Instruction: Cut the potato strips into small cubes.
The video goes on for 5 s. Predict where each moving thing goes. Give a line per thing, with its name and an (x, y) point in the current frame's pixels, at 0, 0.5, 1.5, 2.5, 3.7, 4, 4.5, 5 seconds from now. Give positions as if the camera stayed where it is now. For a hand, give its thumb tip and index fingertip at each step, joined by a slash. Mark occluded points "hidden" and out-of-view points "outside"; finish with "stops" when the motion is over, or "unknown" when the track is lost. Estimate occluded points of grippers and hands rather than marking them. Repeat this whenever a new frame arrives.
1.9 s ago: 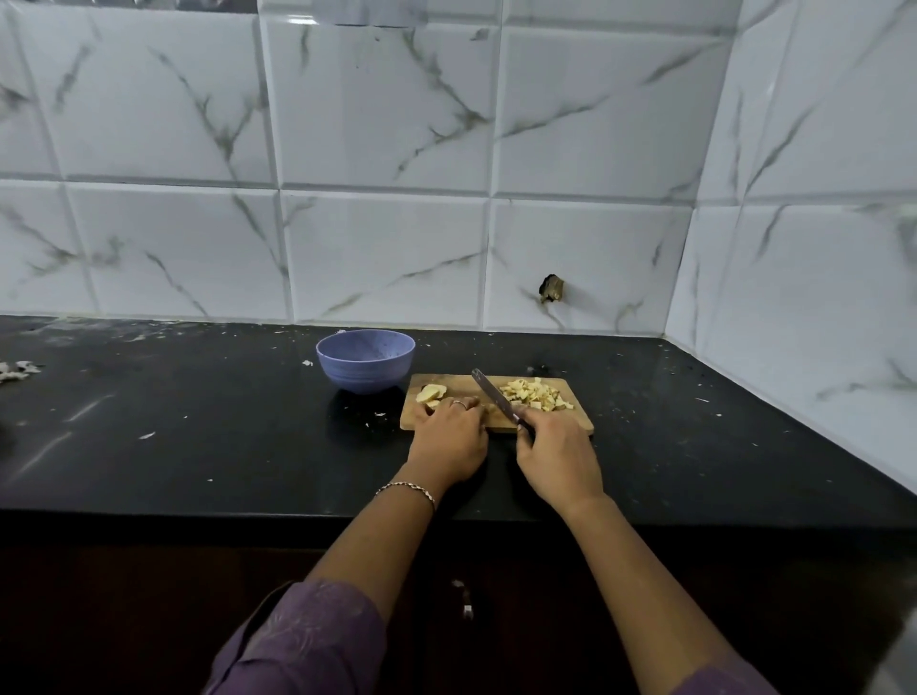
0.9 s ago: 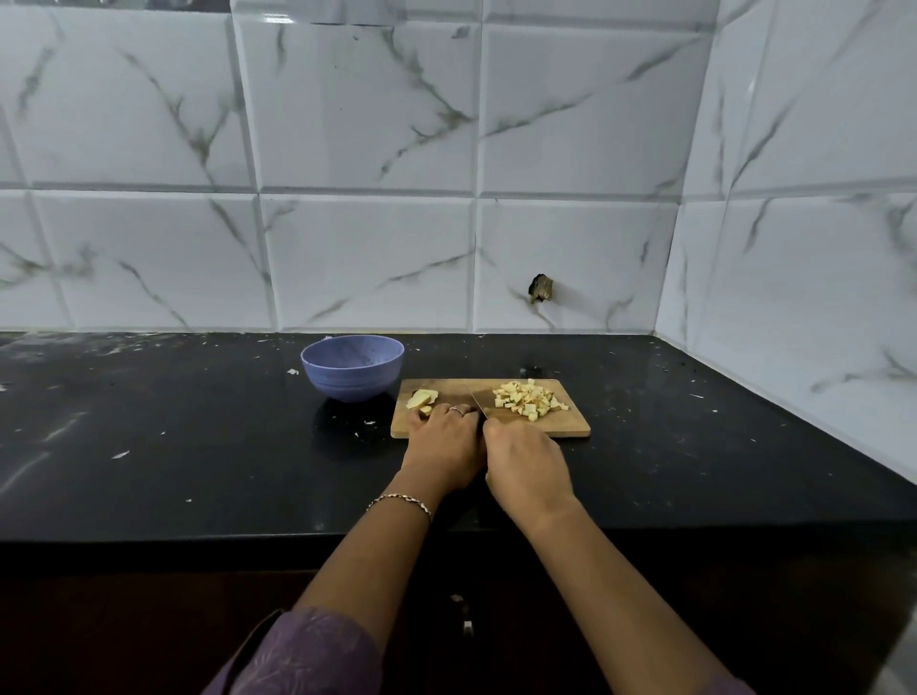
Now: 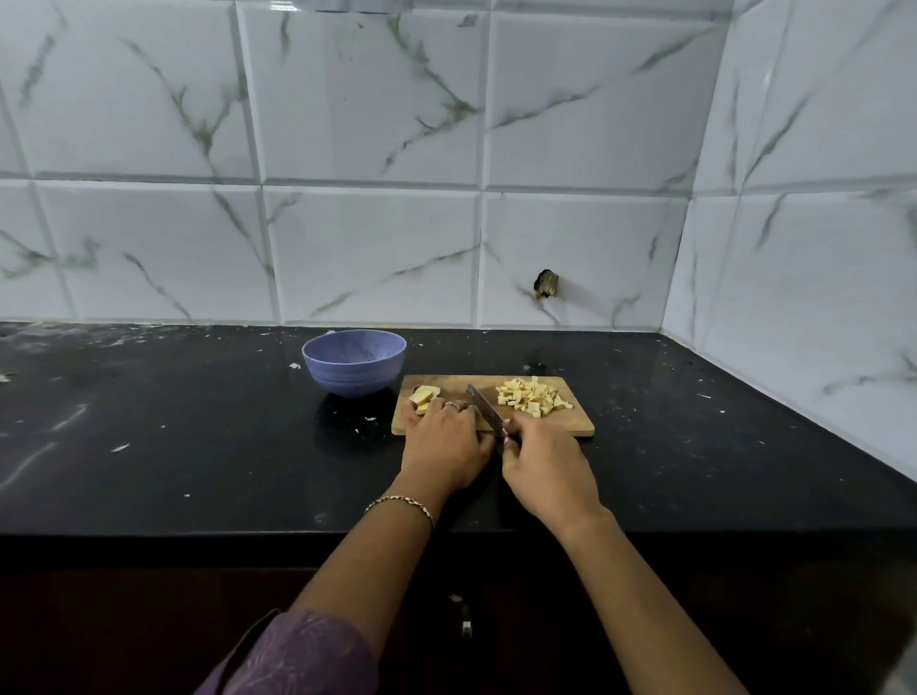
black-handled knife: (496, 421) (487, 422) (517, 410) (508, 401) (507, 411) (507, 412) (501, 410) (513, 414)
left hand: (490, 426)/(472, 420) (486, 423)/(471, 421) (501, 428)/(504, 408) (488, 394)/(477, 405) (492, 411)/(489, 417) (493, 412)/(487, 417) (494, 410)/(486, 420) (493, 409)/(492, 414)
right hand: (508, 434)/(500, 424) (504, 446)/(493, 436) (528, 431)/(524, 415) (522, 417)/(511, 384) (520, 422)/(514, 396) (519, 425)/(511, 398) (517, 425)/(504, 410) (531, 432)/(518, 416)

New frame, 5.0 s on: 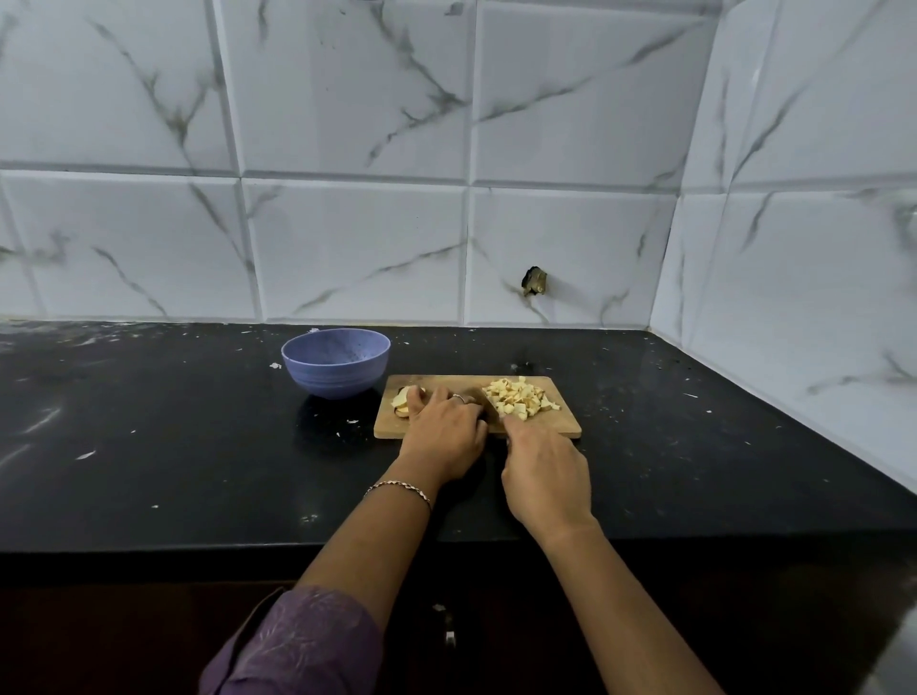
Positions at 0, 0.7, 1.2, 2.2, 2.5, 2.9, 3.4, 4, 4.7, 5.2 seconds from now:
black-handled knife: (499, 417) (496, 412) (483, 416) (479, 424) (504, 414) (527, 391) (522, 397) (514, 399) (493, 396) (491, 404)
pale potato slice: hidden hidden hidden hidden hidden hidden hidden (410, 394) (417, 395) (462, 410)
left hand: (479, 411)/(477, 416) (452, 403)/(435, 409) (457, 400)/(448, 404) (458, 403)/(451, 410) (475, 399)/(476, 402) (480, 396)/(483, 364) (487, 401)/(506, 358) (389, 398)/(386, 372) (406, 380)/(398, 384) (462, 400)/(456, 397)
right hand: (517, 435)/(503, 419) (512, 430)/(500, 413) (500, 428)/(492, 399) (496, 433)/(482, 418) (516, 425)/(509, 413) (538, 409)/(539, 396) (535, 430)/(535, 392) (524, 417)/(523, 397) (503, 411)/(508, 397) (503, 417)/(505, 398)

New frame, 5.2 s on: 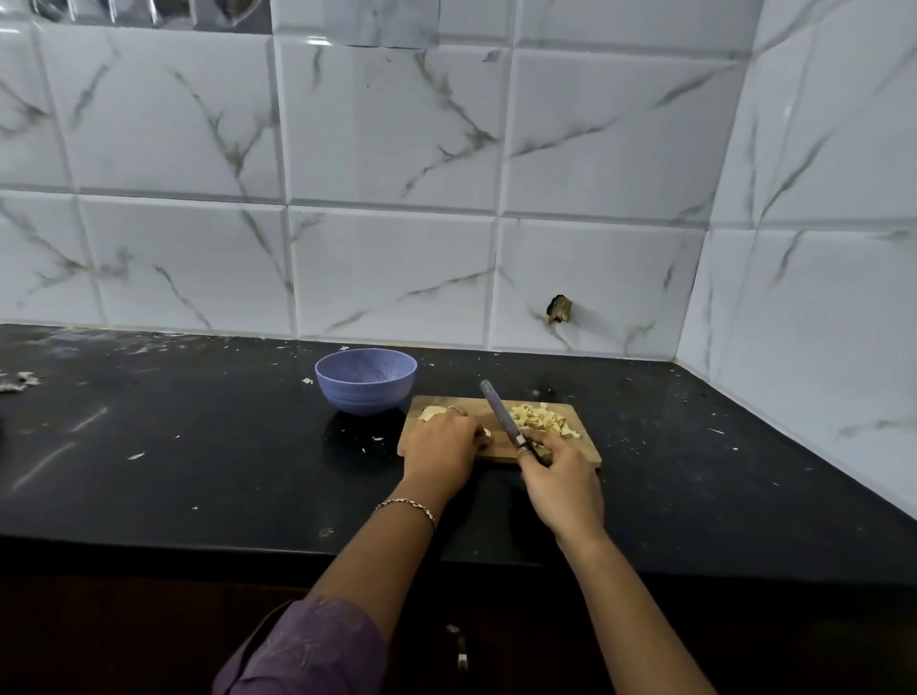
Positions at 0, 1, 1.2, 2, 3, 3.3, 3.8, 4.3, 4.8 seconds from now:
black-handled knife: (512, 428) (486, 438) (485, 449) (488, 451) (501, 439) (499, 439) (518, 430) (530, 430) (513, 442)
left hand: (484, 423)/(478, 420) (475, 445)/(475, 437) (478, 441)/(474, 441) (470, 448)/(474, 441) (455, 432)/(455, 419) (479, 435)/(468, 418) (484, 426)/(484, 411) (483, 426)/(483, 411) (485, 425)/(479, 431)
right hand: (523, 442)/(525, 424) (503, 467)/(493, 449) (503, 462)/(487, 448) (504, 464)/(496, 434) (510, 449)/(505, 425) (509, 451)/(503, 425) (526, 440)/(522, 422) (537, 437)/(537, 417) (522, 449)/(520, 426)

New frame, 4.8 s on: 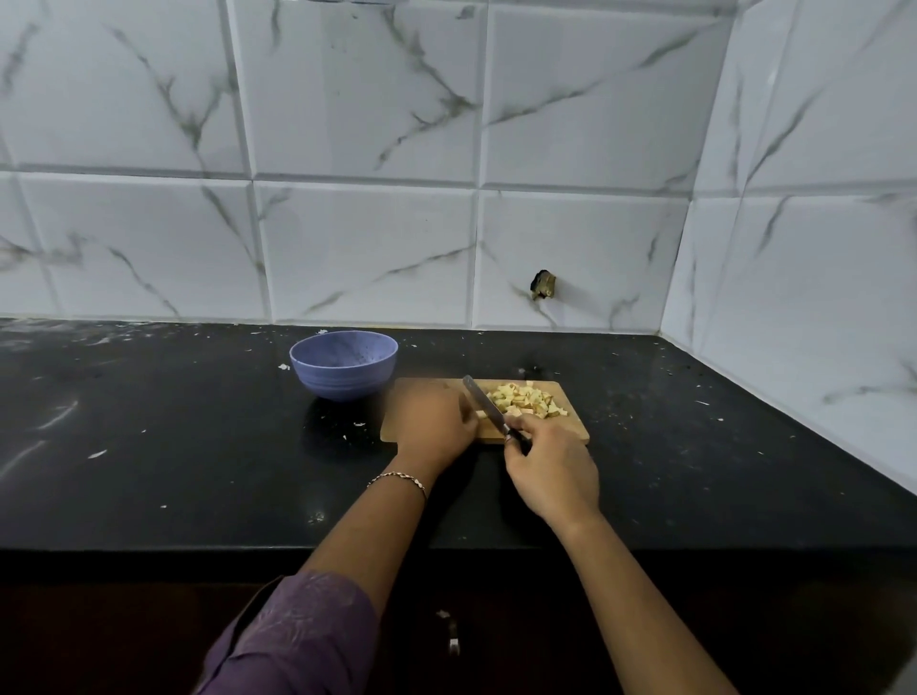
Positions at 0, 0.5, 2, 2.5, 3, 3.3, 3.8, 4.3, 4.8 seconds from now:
black-handled knife: (500, 423) (491, 416) (494, 415) (484, 417) (498, 412) (490, 420) (495, 416) (482, 418) (490, 413)
left hand: (471, 406)/(464, 413) (468, 406)/(459, 412) (469, 406)/(462, 411) (468, 405)/(463, 409) (461, 399)/(468, 396) (437, 404)/(435, 396) (457, 405)/(458, 403) stops
right hand: (509, 429)/(507, 406) (509, 435)/(496, 431) (507, 433)/(495, 413) (500, 436)/(487, 430) (508, 427)/(502, 407) (500, 436)/(491, 411) (503, 433)/(498, 405) (495, 442)/(483, 414) (500, 432)/(493, 410)

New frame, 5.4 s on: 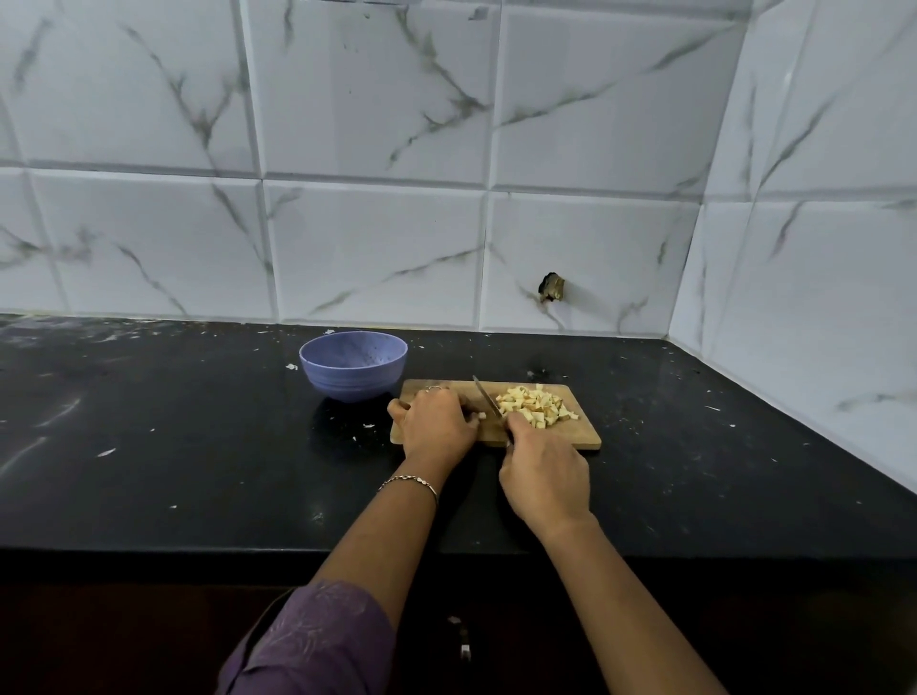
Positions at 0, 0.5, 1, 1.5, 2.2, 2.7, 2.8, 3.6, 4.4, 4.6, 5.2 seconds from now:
black-handled knife: (500, 414) (491, 420) (498, 417) (497, 415) (493, 420) (496, 413) (493, 415) (491, 419) (496, 413) (482, 416) (497, 410)
pale potato slice: hidden hidden hidden hidden hidden hidden hidden hidden (425, 400) (424, 401) (462, 412)
left hand: (472, 406)/(467, 409) (434, 401)/(437, 390) (477, 404)/(477, 404) (444, 401)/(436, 393) (462, 404)/(455, 403) (469, 404)/(463, 403) (467, 404)/(465, 404) (469, 402)/(466, 403) (408, 405)/(400, 391) (432, 408)/(412, 400) (451, 399)/(451, 396)
right hand: (512, 440)/(502, 410) (503, 438)/(493, 416) (521, 439)/(503, 412) (513, 440)/(501, 414) (503, 437)/(497, 407) (503, 432)/(498, 406) (500, 435)/(495, 405) (506, 439)/(496, 415) (505, 432)/(502, 403) (488, 430)/(484, 405) (505, 428)/(502, 400)

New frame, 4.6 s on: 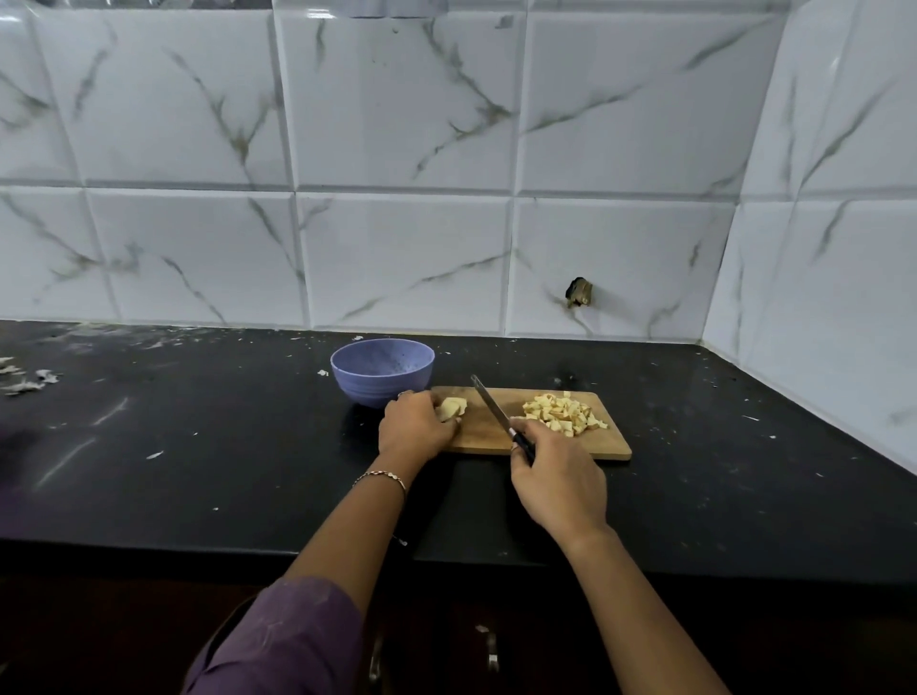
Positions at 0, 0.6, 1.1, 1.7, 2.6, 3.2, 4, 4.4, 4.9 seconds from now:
black-handled knife: (509, 426) (524, 419) (527, 434) (516, 432) (517, 433) (501, 432) (544, 420) (533, 432) (539, 423)
pale potato slice: (451, 408) (489, 420) (502, 424) (499, 421) (499, 422) (496, 422) (513, 422) stops
left hand: (459, 416)/(439, 408) (478, 407)/(477, 404) (496, 425)/(489, 416) (500, 422)/(488, 418) (489, 422)/(483, 413) (492, 424)/(484, 418) (507, 419)/(513, 409) (500, 418)/(492, 420) (501, 413)/(494, 418)
right hand: (516, 440)/(511, 414) (532, 438)/(529, 409) (537, 448)/(533, 417) (526, 448)/(521, 419) (528, 446)/(523, 418) (519, 451)/(505, 417) (548, 438)/(549, 407) (540, 449)/(535, 415) (559, 435)/(541, 404)

